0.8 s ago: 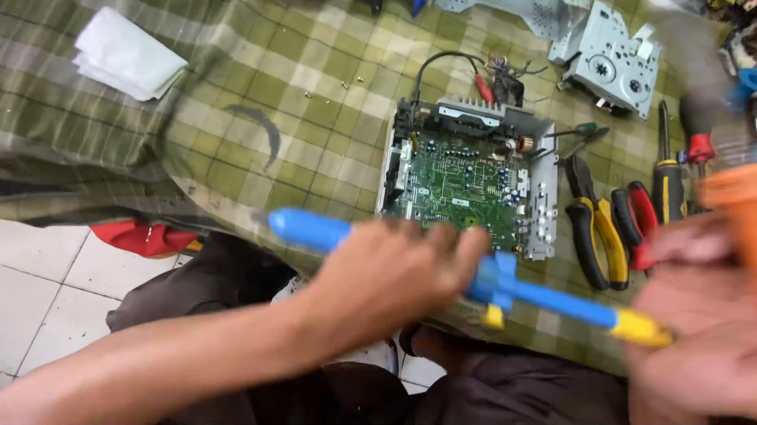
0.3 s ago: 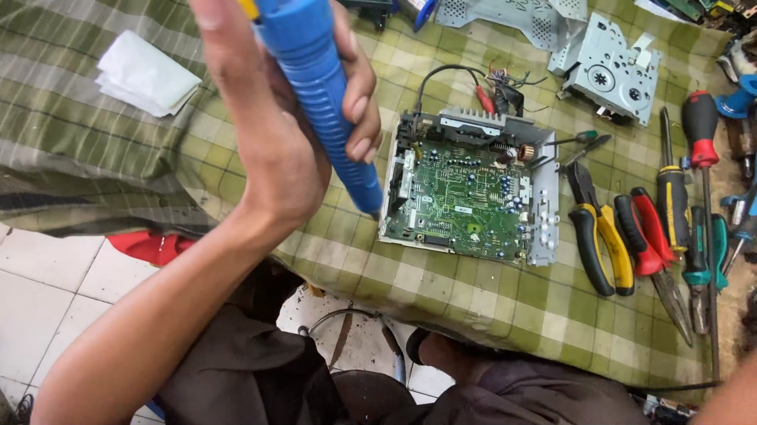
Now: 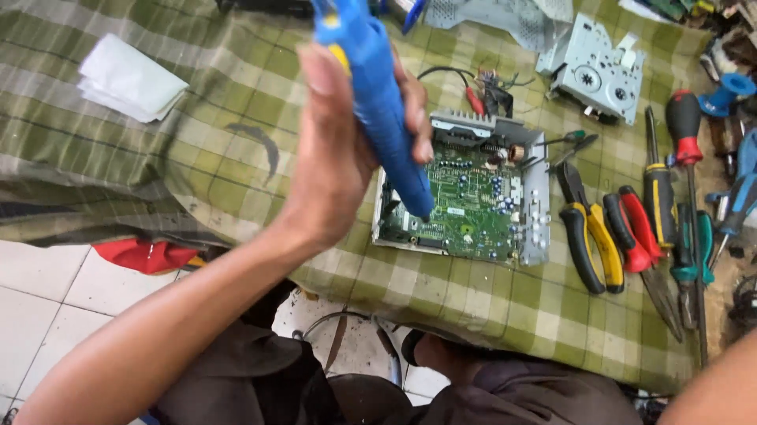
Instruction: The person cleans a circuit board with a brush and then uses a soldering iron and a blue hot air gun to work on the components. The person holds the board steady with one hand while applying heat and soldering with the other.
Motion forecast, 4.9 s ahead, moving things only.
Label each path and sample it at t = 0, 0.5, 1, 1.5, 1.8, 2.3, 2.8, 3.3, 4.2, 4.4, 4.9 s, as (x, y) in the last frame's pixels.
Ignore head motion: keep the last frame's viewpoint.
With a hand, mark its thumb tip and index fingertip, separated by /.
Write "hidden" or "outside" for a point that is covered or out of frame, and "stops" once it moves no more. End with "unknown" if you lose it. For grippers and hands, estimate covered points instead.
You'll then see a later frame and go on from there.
blue desoldering pump: (369, 77) (421, 98) (410, 101) (405, 106) (407, 109) (402, 106) (389, 106) (393, 110) (392, 110) (372, 103) (355, 101)
orange soldering iron: (637, 202) (603, 201) (575, 214) (574, 214) (574, 214) (577, 214) (575, 214) (574, 216) (579, 218) (635, 198) (737, 110)
left hand: (309, 68)/(404, 84) (401, 104)/(435, 110) (390, 106)/(428, 96) (384, 103)/(425, 88) (380, 105)/(425, 87) (375, 107)/(420, 85) (357, 99)/(405, 97) (360, 105)/(411, 100) (369, 111)/(403, 105) (318, 84)/(388, 69) (354, 141)/(349, 120)

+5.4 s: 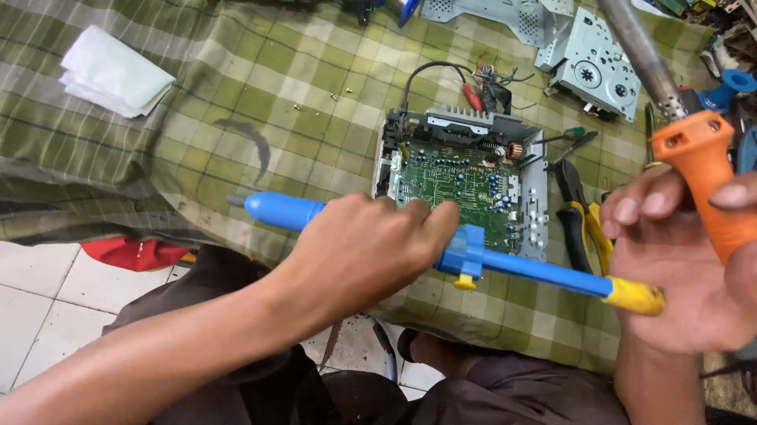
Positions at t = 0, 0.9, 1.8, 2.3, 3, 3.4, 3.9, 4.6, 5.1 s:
blue desoldering pump: (455, 250) (383, 113) (254, 75) (256, 84) (361, 51) (405, 78) (394, 95) (383, 105) (246, 102)
orange soldering iron: (698, 148) (705, 166) (570, 229) (570, 231) (573, 240) (573, 244) (573, 247) (568, 250) outside
left hand: (413, 218)/(410, 234) (416, 172)/(389, 126) (160, 70)/(297, 60) (154, 71)/(284, 62) (325, 88)/(387, 60) (398, 78)/(420, 80) (362, 67)/(409, 86) (349, 86)/(403, 97) (198, 13)/(250, 38)
right hand: (743, 251)/(711, 208) (748, 222)/(698, 209) (609, 220)/(604, 227) (608, 223)/(604, 228) (607, 234)/(609, 242) (610, 239)/(615, 250) (612, 247)/(612, 252) (612, 249)/(611, 249) outside

